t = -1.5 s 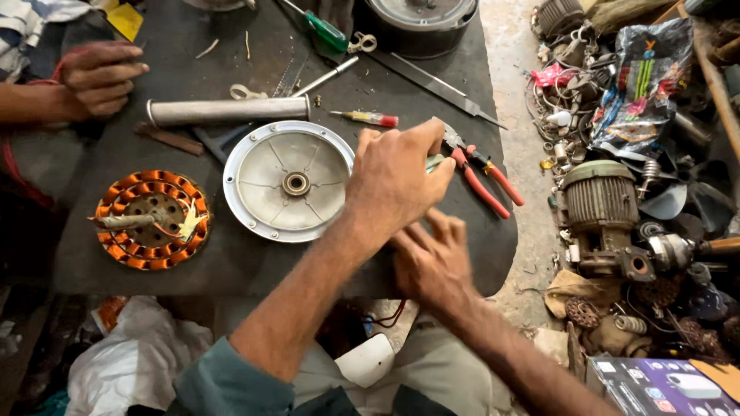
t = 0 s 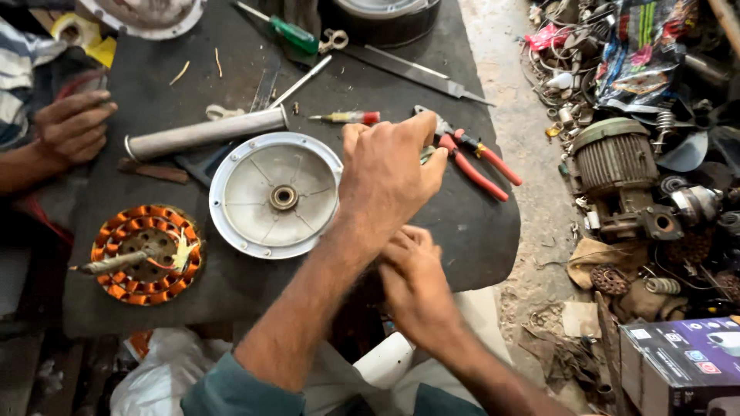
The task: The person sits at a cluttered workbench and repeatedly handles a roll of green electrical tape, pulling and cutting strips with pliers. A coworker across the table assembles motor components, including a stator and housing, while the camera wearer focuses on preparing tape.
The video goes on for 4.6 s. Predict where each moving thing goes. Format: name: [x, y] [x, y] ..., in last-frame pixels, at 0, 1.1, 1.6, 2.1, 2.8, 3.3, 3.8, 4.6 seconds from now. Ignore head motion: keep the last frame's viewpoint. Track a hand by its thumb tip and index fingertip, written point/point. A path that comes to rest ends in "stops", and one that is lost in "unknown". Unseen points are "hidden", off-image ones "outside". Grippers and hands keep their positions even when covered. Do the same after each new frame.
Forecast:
green-handled screwdriver: [427, 154] [431, 158] [427, 158] [409, 153] [422, 149] stops
left hand: [447, 146]/[429, 143] [449, 157]/[433, 151] [445, 156]/[426, 155] [431, 150]/[413, 152] [435, 153]/[424, 149] [438, 158]/[425, 157] [437, 143]/[420, 152] [433, 149]/[422, 150]
right hand: [381, 269]/[365, 245] [387, 252]/[377, 235] [385, 246]/[377, 229] [405, 241]/[401, 223] [403, 231]/[396, 214] [411, 229]/[403, 216] [401, 239]/[395, 227] [397, 242]/[393, 227]

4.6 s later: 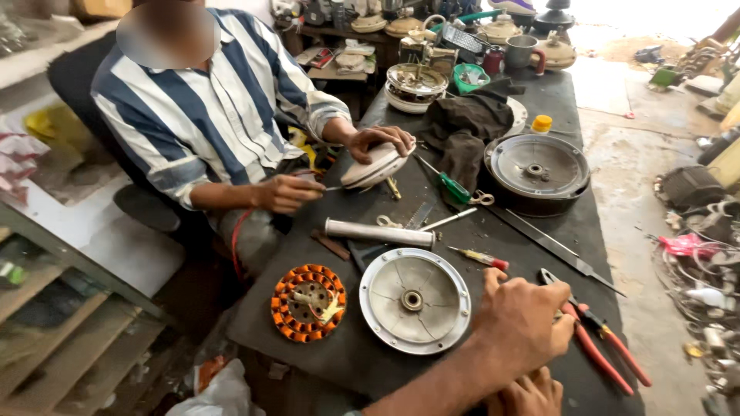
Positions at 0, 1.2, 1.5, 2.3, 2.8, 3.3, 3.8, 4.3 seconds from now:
right hand: [494, 392]/[495, 375] [487, 378]/[486, 368] [487, 387]/[484, 371] [489, 389]/[484, 368] [494, 382]/[492, 361] [488, 384]/[487, 360] [490, 381]/[492, 364] [489, 380]/[492, 363]

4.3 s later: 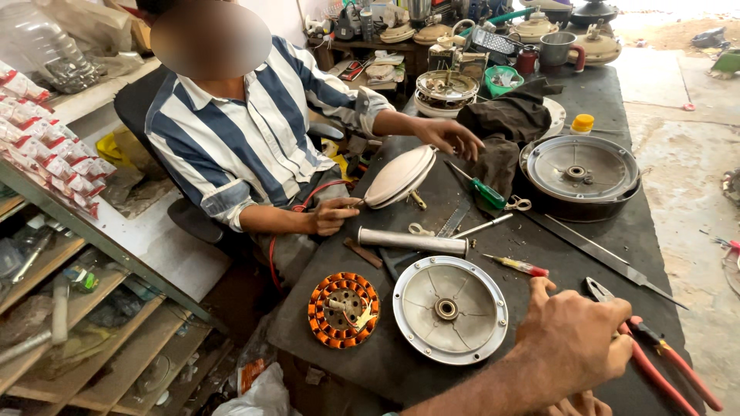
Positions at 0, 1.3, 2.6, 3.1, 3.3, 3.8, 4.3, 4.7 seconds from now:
left hand: [625, 342]/[614, 334] [628, 337]/[611, 326] [627, 330]/[611, 326] [627, 333]/[615, 326] [626, 331]/[613, 323] [627, 328]/[616, 327] [625, 332]/[619, 318] [624, 330]/[610, 323]
right hand: [534, 395]/[536, 376] [524, 406]/[529, 386] [538, 406]/[534, 382] [537, 396]/[537, 379] [544, 409]/[541, 384] [534, 399]/[533, 367] outside/[526, 393] outside/[527, 385]

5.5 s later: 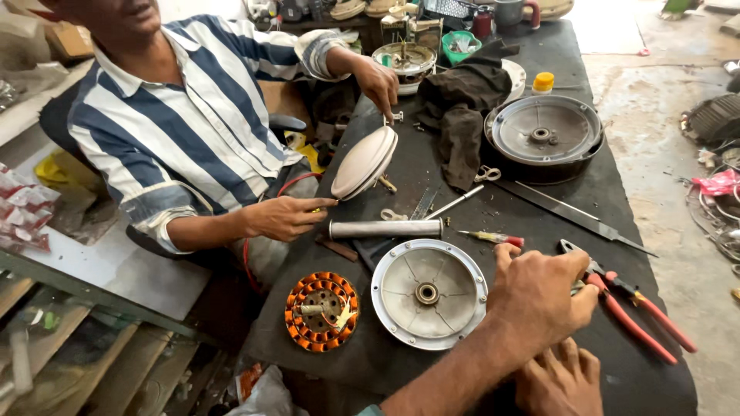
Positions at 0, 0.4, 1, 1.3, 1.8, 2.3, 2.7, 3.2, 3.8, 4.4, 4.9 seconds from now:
left hand: [599, 289]/[585, 283] [595, 291]/[582, 286] [594, 292]/[581, 287] [590, 294]/[574, 290] [600, 290]/[581, 288] [599, 298]/[577, 294] [594, 299]/[577, 292] [600, 290]/[579, 284] [595, 296]/[582, 290] [613, 295]/[585, 288] [606, 294]/[583, 287]
right hand: [520, 372]/[509, 340] [514, 383]/[514, 354] [519, 371]/[512, 341] [504, 368]/[505, 347] [508, 368]/[502, 347] [531, 367]/[522, 345] [512, 359]/[512, 327] [508, 368]/[497, 342] [505, 367]/[497, 339] [525, 371]/[520, 365] [531, 366]/[536, 377]

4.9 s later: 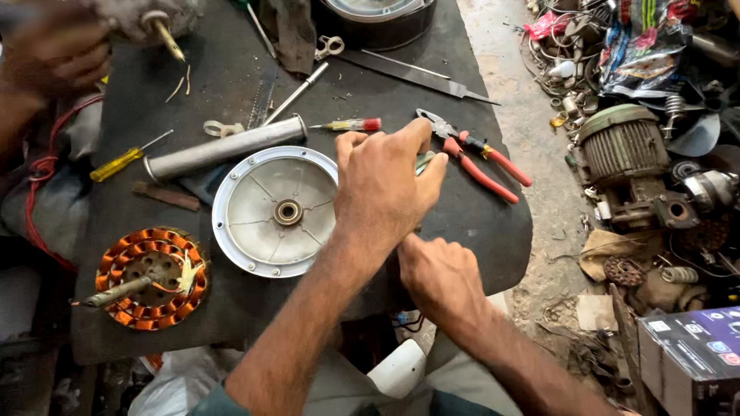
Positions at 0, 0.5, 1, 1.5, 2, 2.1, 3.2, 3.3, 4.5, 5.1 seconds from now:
green-handled screwdriver: [424, 162] [432, 155] [443, 136] [441, 133] hidden hidden [442, 146] [439, 151] [429, 159] [431, 156]
left hand: [446, 159]/[425, 157] [449, 152]/[433, 148] [450, 147]/[436, 140] [449, 146]/[437, 138] [446, 140]/[438, 141] [446, 141]/[438, 139] [455, 150]/[435, 148] [456, 151]/[437, 149] [450, 154]/[432, 150] [447, 154]/[433, 153]
right hand: [397, 251]/[404, 258] [404, 251]/[409, 257] [405, 262]/[403, 259] [411, 257]/[408, 250] [407, 257]/[407, 261] [403, 259]/[404, 260] [397, 252]/[388, 237] [391, 258]/[381, 239] [383, 249]/[369, 235] [395, 232]/[386, 212]

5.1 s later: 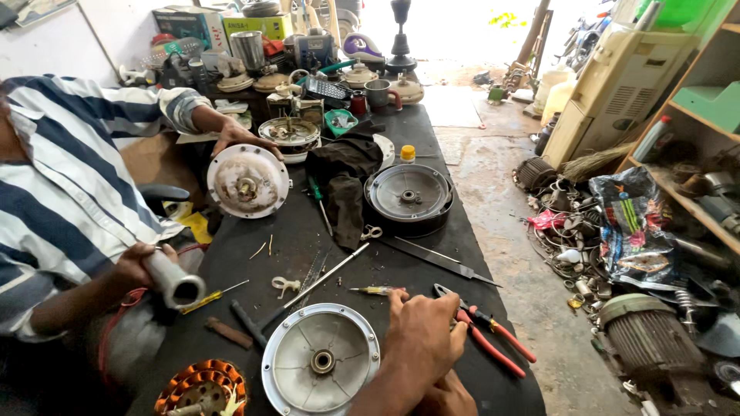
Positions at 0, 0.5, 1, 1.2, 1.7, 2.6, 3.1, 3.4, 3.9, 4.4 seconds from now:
green-handled screwdriver: [453, 324] [450, 318] hidden hidden hidden hidden hidden [453, 319] [439, 334] [442, 345]
left hand: [466, 323]/[455, 320] [463, 319]/[449, 316] [461, 319]/[454, 315] [457, 322]/[454, 318] [458, 321]/[456, 316] [461, 323]/[454, 318] [463, 326]/[451, 325] [463, 324]/[450, 319] [460, 335]/[451, 324] [465, 348]/[441, 342]
right hand: [422, 393]/[413, 370] [426, 411]/[410, 389] [427, 411]/[414, 391] outside/[402, 402] outside/[419, 392] [417, 411]/[416, 394] [418, 410]/[416, 392] [418, 408]/[415, 392] outside [416, 414]/[406, 401]

